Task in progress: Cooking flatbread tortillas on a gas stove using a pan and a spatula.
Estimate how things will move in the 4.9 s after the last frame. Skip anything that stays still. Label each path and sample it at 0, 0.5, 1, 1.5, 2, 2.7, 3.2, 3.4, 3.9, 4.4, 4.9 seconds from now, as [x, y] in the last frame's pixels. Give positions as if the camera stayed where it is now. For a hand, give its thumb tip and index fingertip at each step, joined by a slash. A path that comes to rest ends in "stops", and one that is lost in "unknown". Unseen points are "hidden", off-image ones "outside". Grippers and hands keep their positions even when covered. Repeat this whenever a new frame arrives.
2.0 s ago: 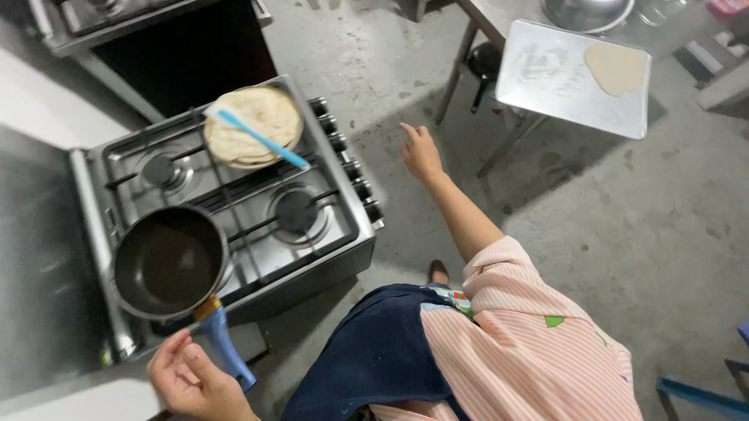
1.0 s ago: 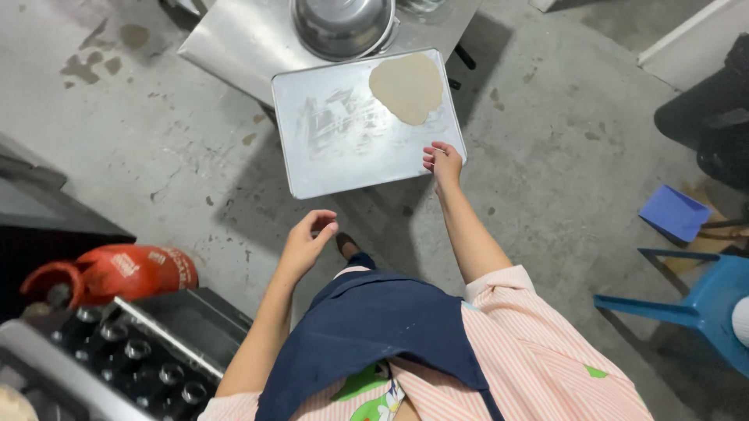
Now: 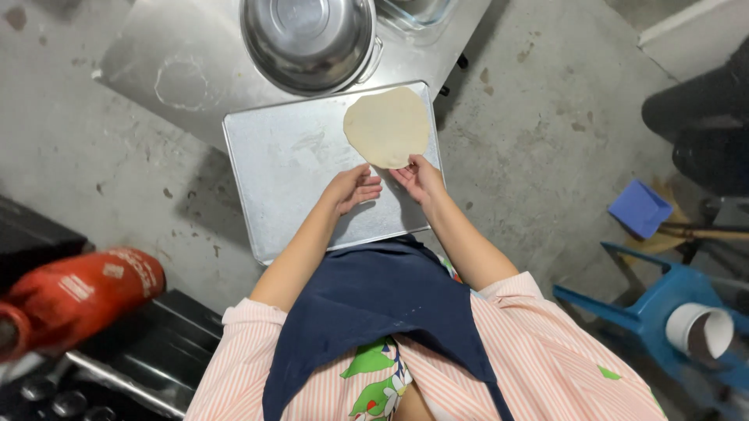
raw flat tortilla dough: [387, 126] [369, 110] [372, 112] [373, 118] [348, 161] outside outside outside outside outside outside
left hand: [366, 166]/[371, 173] [332, 130]/[337, 134] [332, 129]/[335, 131] [328, 126]/[327, 128] [297, 167]/[297, 165] [267, 326]/[269, 316] outside outside outside outside outside
right hand: [411, 156]/[408, 158] [403, 120]/[403, 119] [389, 81]/[396, 76] [375, 91]/[378, 92] [356, 101]/[353, 99] [267, 345]/[267, 340] outside outside outside outside outside

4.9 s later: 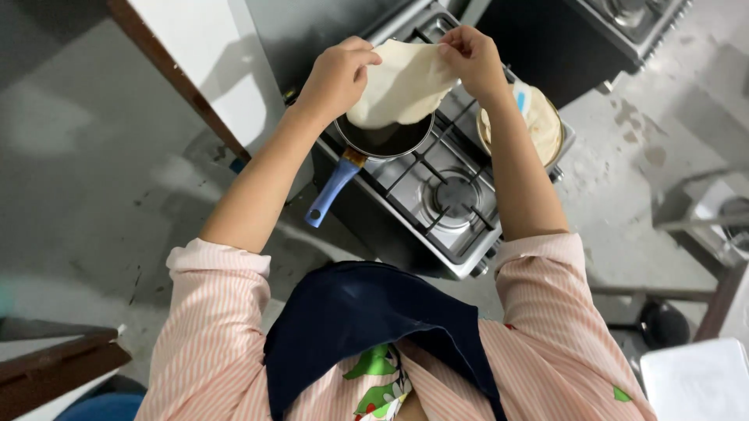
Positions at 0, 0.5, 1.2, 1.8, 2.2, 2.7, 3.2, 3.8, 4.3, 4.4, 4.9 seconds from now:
raw flat tortilla dough: [400, 83] [399, 113] [387, 127] [385, 114] [384, 112] [386, 111] [384, 114] [386, 126] [383, 132] stops
left hand: [366, 69]/[379, 61] [362, 86]/[380, 82] [360, 105]/[363, 105] [356, 127]/[355, 130] [352, 132]/[352, 138] [367, 134]/[371, 138] [361, 145]/[364, 148] [362, 135]/[365, 135] [364, 100]/[363, 100] [369, 104]/[368, 103] [367, 113]/[365, 115]
right hand: [441, 47]/[443, 44] [442, 76]/[442, 73] [407, 90]/[408, 89] [415, 122]/[405, 128] [410, 133]/[397, 138] [413, 133]/[403, 140] [408, 143]/[407, 142] [409, 141]/[402, 143] [399, 119]/[387, 109] [398, 119]/[385, 110] [399, 118]/[381, 103]

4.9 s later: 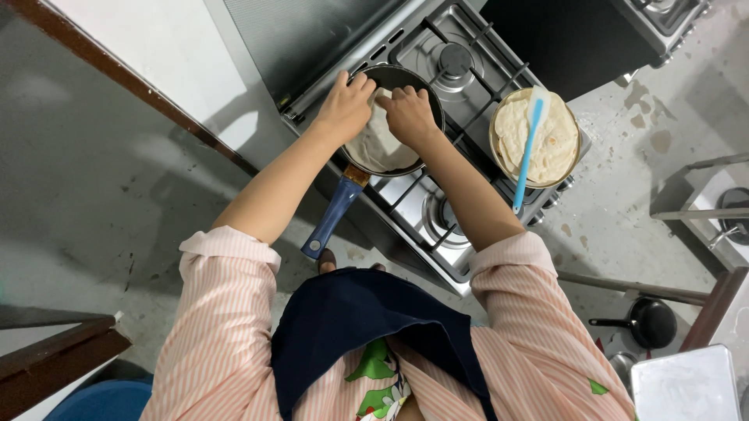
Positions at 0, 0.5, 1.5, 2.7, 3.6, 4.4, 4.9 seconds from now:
light blue spatula: [529, 149] [529, 149] [529, 149] [529, 149] [529, 149] [543, 156] [600, 173]
left hand: [358, 108]/[357, 109] [353, 107]/[350, 109] [290, 169]/[307, 161] [238, 215]/[240, 207] [241, 213]/[244, 205] [294, 201]/[296, 197] [286, 197]/[287, 191]
right hand: [392, 113]/[373, 96] [390, 112]/[367, 102] [384, 117]/[374, 105] [403, 94]/[401, 89] [410, 114]/[401, 101] [515, 195]/[534, 192] [538, 197]/[555, 180]

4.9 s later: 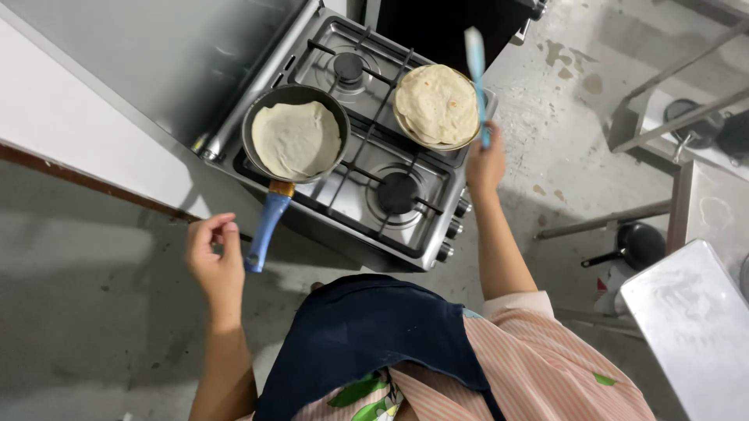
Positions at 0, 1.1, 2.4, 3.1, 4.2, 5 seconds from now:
frying pan with blue handle: [296, 134] [296, 134] [296, 134] [296, 134] [294, 110] [300, 122]
light blue spatula: [479, 87] [297, 134] [274, 189] [461, 140] [451, 143] [451, 143]
left hand: [232, 223]/[230, 217] [223, 254]/[219, 250] [192, 253]/[192, 249] [224, 243]/[226, 238] [282, 219]/[285, 217] [220, 271]/[221, 262]
right hand: [476, 144]/[485, 122] [334, 128]/[330, 125] [360, 188]/[356, 182] [483, 170]/[493, 159] [324, 206]/[310, 219] [362, 203]/[369, 215]

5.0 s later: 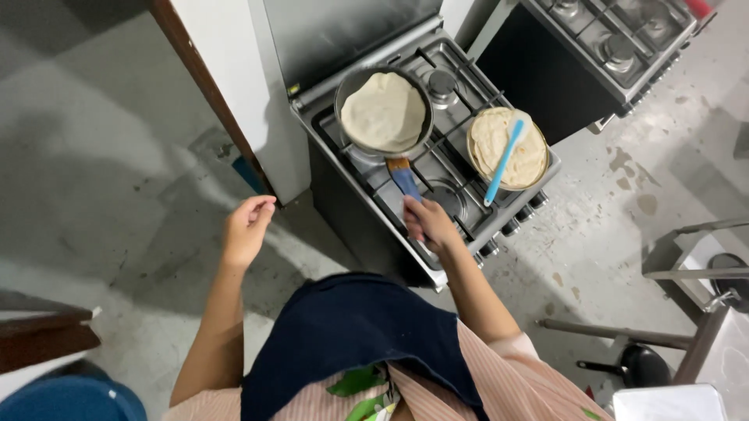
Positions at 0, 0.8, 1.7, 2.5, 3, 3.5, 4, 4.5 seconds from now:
raw flat tortilla dough: [383, 112] [398, 110] [394, 118] [397, 115] [392, 120] [389, 121] [393, 128] [392, 141]
frying pan with blue handle: [384, 112] [397, 112] [398, 124] [397, 119] [395, 127] [393, 126] [402, 131] [403, 140]
left hand: [270, 208]/[272, 203] [327, 213]/[329, 205] [325, 208]/[326, 204] [324, 208]/[326, 203] [321, 205]/[323, 200] [315, 202]/[317, 198] [312, 200]/[315, 195] [310, 197]/[314, 191]
right hand: [408, 198]/[411, 211] [423, 202]/[430, 217] [425, 223]/[432, 234] [421, 215]/[427, 223] [423, 225]/[433, 236] [421, 223]/[429, 232] [431, 226]/[439, 236] [437, 239]/[446, 249]

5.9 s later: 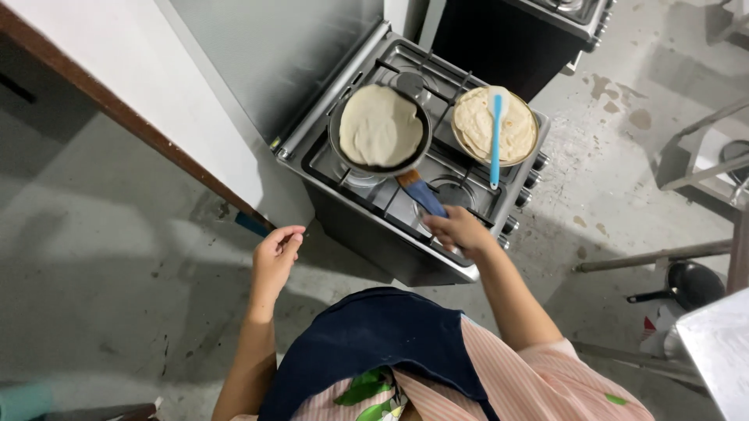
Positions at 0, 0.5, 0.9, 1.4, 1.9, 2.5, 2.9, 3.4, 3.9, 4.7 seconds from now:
raw flat tortilla dough: [380, 126] [376, 142] [364, 132] [365, 130] [367, 141] [387, 164] [390, 147] [370, 160] [352, 166] [376, 135]
frying pan with blue handle: [380, 131] [382, 145] [366, 135] [368, 133] [371, 143] [397, 158] [397, 149] [379, 162] [364, 168] [372, 137]
left hand: [300, 236]/[304, 229] [302, 233]/[306, 228] [304, 237]/[308, 231] [305, 237]/[309, 231] [304, 235]/[308, 230] [305, 235]/[309, 230] [300, 236]/[304, 230] [267, 237]/[267, 226] [240, 237]/[245, 235] [239, 237]/[245, 235]
right hand: [427, 221]/[437, 225] [440, 230]/[450, 235] [413, 223]/[425, 230] [419, 224]/[428, 229] [426, 232]/[438, 241] [449, 245]/[460, 253] [443, 249]/[454, 256] [432, 254]/[443, 262] [403, 261]/[413, 267] [396, 238]/[404, 241]

